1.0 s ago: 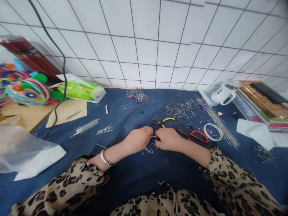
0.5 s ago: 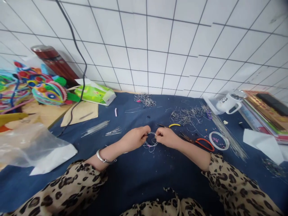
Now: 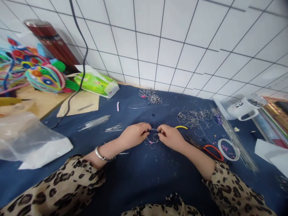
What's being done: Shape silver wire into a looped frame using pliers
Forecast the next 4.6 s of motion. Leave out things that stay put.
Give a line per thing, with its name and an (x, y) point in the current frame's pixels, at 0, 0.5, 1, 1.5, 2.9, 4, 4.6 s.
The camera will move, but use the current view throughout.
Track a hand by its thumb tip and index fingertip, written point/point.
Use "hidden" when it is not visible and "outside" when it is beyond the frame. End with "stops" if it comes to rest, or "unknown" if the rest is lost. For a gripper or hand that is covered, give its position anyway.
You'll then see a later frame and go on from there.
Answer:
silver wire frame with small loops: (153, 139) (153, 139) (155, 140) (155, 140) (154, 144) (153, 130) (159, 135)
wire ring with pink beads: (152, 136) (152, 138) (154, 138) (155, 139) (156, 144) (165, 156) (165, 156)
left hand: (147, 133)/(151, 131) (150, 143)/(156, 132) (153, 143)/(156, 132) (154, 142)/(157, 132) (150, 138)/(151, 136) (148, 125)/(147, 127) (155, 133)/(154, 136)
right hand: (160, 135)/(158, 132) (156, 145)/(155, 131) (158, 145)/(156, 131) (158, 144)/(156, 132) (164, 139)/(161, 137) (167, 132)/(162, 131) (166, 131)/(164, 128)

